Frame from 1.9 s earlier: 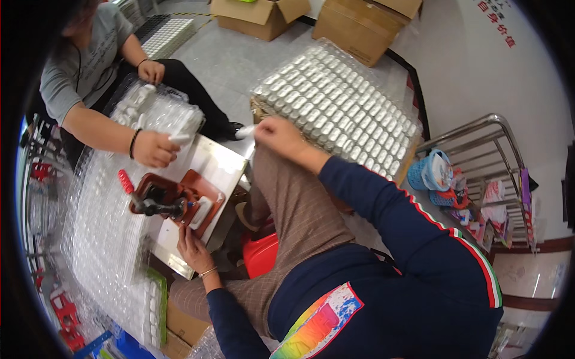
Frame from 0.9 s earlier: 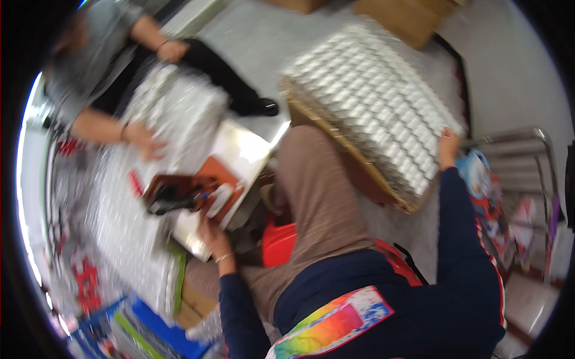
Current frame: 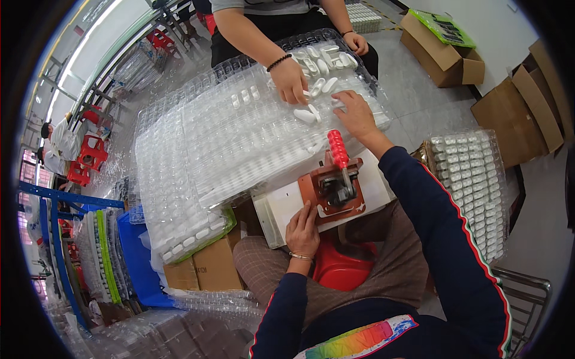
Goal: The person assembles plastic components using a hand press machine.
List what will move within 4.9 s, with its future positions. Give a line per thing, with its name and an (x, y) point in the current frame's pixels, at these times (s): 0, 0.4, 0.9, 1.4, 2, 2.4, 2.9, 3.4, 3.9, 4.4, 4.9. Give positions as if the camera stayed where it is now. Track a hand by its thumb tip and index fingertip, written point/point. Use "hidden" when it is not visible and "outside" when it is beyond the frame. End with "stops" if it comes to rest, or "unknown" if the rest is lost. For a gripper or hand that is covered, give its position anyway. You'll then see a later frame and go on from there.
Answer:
press lever with red grip: (338, 149) (338, 149) (338, 149) (338, 149) (338, 149) (350, 161) (353, 228) (345, 138) (339, 148) stops
white oblong plastic part: (338, 101) (348, 97) (352, 213) (333, 222) (325, 240) (325, 240) (325, 240) (325, 240) (338, 204) (468, 195) (487, 267)
left hand: (311, 223)/(315, 208) (313, 223)/(316, 208) (314, 218)/(315, 203) (315, 219)/(316, 205) (315, 218)/(317, 203) (314, 218)/(317, 204) (314, 219)/(317, 204) (314, 217)/(317, 204) (311, 218)/(315, 203) (301, 215)/(305, 202) (294, 213)/(299, 201)
right hand: (338, 109)/(335, 97) (350, 103)/(350, 93) (355, 207)/(355, 192) (340, 206)/(341, 195) (367, 170)/(364, 163) (336, 113)/(311, 112) (327, 237)/(317, 235) (346, 98)/(334, 101) (347, 208)/(349, 199) (469, 201)/(465, 199) (487, 271)/(487, 271)

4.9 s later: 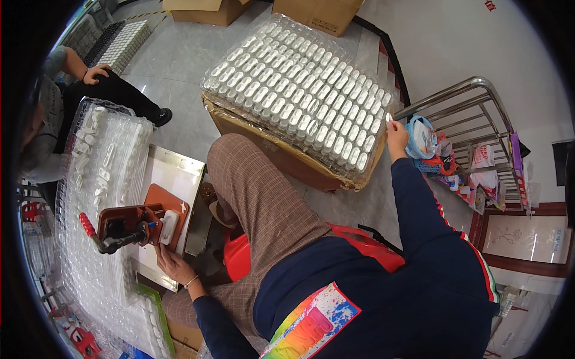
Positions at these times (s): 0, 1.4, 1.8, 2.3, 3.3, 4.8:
white oblong plastic part: hidden (111, 153) (114, 150) (165, 182) (174, 222) (174, 222)
left hand: (166, 253)/(160, 242) (173, 248)/(162, 236) (179, 247)/(167, 235) (172, 246)/(161, 235) stops
right hand: (389, 122)/(390, 123) (126, 154)/(121, 152) (122, 146)/(119, 142) (172, 179)/(168, 173) (69, 214)/(74, 219) (179, 218)/(169, 209)

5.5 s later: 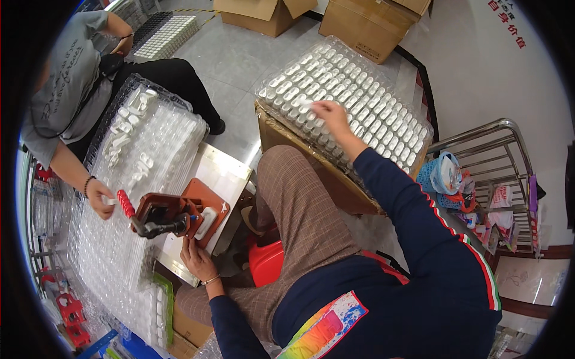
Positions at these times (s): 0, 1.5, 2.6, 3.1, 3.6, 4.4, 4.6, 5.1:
white oblong plastic part: hidden (156, 160) (162, 148) (154, 161) (167, 140) (223, 204) (225, 205) (230, 208)
left hand: (197, 247)/(192, 235) (209, 245)/(198, 230) (208, 242)/(199, 229) (209, 241)/(198, 228) (209, 238)/(199, 226) (207, 240)/(198, 229) (206, 234)/(196, 223) (211, 236)/(201, 225)
right hand: (315, 108)/(315, 105) (156, 164)/(155, 158) (163, 150)/(162, 146) (153, 161)/(156, 155) (168, 146)/(171, 141) (218, 199)/(216, 191) (219, 199)/(213, 188) (216, 204)/(216, 198)

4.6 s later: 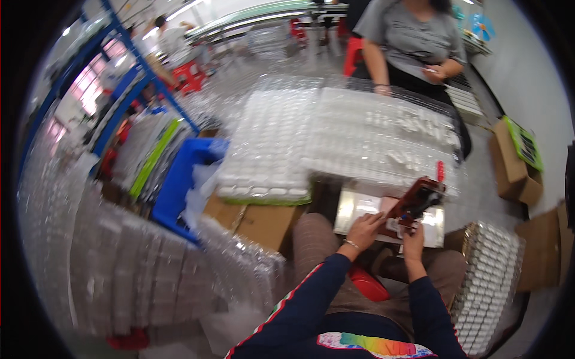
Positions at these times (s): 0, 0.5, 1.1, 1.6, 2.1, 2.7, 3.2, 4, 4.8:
white oblong plastic part: (402, 236) (401, 241) (395, 233) (394, 233) (395, 231) (391, 230) stops
left hand: (377, 229)/(386, 218) (376, 234)/(385, 223) (373, 231)/(384, 220) (374, 229)/(383, 219) (389, 226)/(391, 213) (386, 225)/(385, 215) (385, 234)/(388, 221) (391, 228)/(389, 220) (379, 234)/(380, 217)
right hand: (406, 230)/(413, 222) (401, 229)/(404, 227) (400, 230)/(401, 235) (400, 232)/(402, 233) (401, 234)/(404, 232) (404, 233)/(409, 230) (414, 234)/(414, 227) (419, 223)/(419, 216) (423, 208)/(420, 207)

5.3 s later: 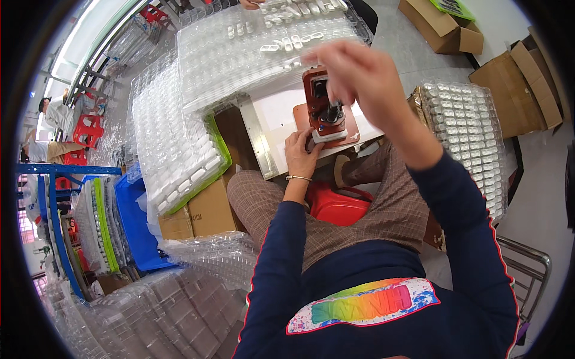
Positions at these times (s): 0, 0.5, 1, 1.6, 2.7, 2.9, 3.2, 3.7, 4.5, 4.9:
press lever with red grip: (337, 74) (347, 113) (325, 50) (325, 50) (325, 50) (325, 50) (325, 50) (325, 50) (325, 50) (346, 119)
white oblong plastic part: (331, 136) (331, 136) (331, 136) (394, 98) (460, 97) hidden hidden hidden hidden hidden
white oblong plastic part: (312, 37) (312, 37) (312, 37) (312, 37) (312, 37) (312, 37) (312, 41) (364, 101) (326, 133) (326, 133)
left hand: (319, 145)/(311, 129) (318, 146)/(311, 131) (318, 145)/(310, 129) (307, 147)/(297, 133) (312, 151)/(302, 142) (316, 151)/(305, 138) (322, 151)/(311, 136) (320, 145)/(312, 129) stops
right hand: (320, 70)/(305, 71) (321, 112)/(306, 99) (350, 120)/(350, 116) (413, 106)/(413, 106) (455, 96)/(455, 94) (373, 49)/(372, 44) (320, 44)/(319, 41) (373, 105)/(373, 100) (349, 59)/(340, 57) (325, 120)/(316, 112)

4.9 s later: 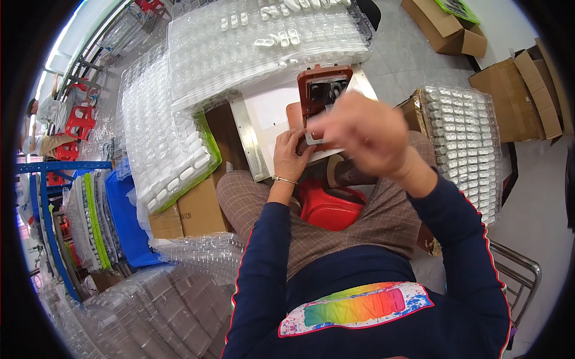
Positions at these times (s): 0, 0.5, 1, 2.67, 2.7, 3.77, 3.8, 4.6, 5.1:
press lever with red grip: (349, 130) (351, 118) (333, 52) stops
white oblong plastic part: (315, 137) (315, 137) (315, 137) (467, 98) (467, 98) hidden hidden hidden hidden
white oblong plastic part: (294, 37) (294, 37) (294, 37) (294, 37) (294, 37) (302, 38) (308, 36) (329, 137) (327, 136)
left hand: (313, 147)/(307, 131) (312, 146)/(306, 130) (314, 145)/(306, 129) (309, 151)/(299, 141) (308, 152)/(298, 141) (319, 150)/(310, 135) (320, 151)/(311, 136) (317, 147)/(308, 130) (318, 146)/(311, 128)
right hand: (326, 132)/(317, 122) (329, 123)/(309, 108) (348, 124)/(348, 120) (462, 107)/(461, 99) (451, 96)/(449, 88) (302, 40)/(310, 40) (303, 40)/(311, 40) (341, 140)/(344, 134) (340, 138)/(344, 129)

